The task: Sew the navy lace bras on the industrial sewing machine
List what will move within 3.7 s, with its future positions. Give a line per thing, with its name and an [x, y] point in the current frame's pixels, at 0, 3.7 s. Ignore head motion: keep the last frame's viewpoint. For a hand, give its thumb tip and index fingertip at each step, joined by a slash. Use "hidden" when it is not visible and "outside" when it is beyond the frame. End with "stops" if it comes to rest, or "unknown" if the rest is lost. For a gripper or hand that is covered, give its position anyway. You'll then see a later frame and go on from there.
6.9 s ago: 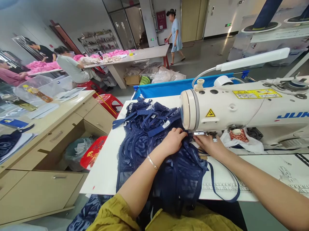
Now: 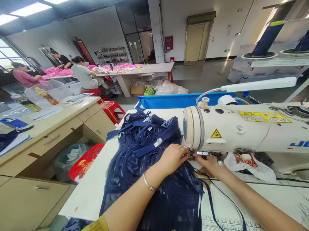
left hand: [189, 157]/[188, 155] [119, 177]/[124, 164]
right hand: [196, 154]/[194, 157] [205, 181]/[186, 176]

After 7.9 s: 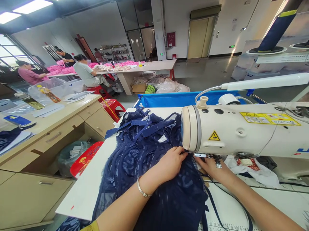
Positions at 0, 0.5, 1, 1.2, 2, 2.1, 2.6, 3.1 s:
right hand: [201, 158]/[192, 156] [201, 157]/[192, 155] [196, 154]/[192, 153] [197, 155]/[193, 153] [197, 155]/[192, 153] [197, 156]/[192, 154] [199, 155]/[191, 156] [199, 154]/[192, 155]

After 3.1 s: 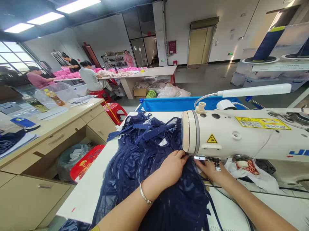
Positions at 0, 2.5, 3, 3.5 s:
navy lace bra: [182, 196] [176, 197] stops
left hand: [183, 165]/[188, 158] [192, 170]/[190, 167] [192, 170]/[187, 169] [188, 165]/[188, 164]
right hand: [200, 157]/[192, 159] [191, 164]/[192, 164] unknown

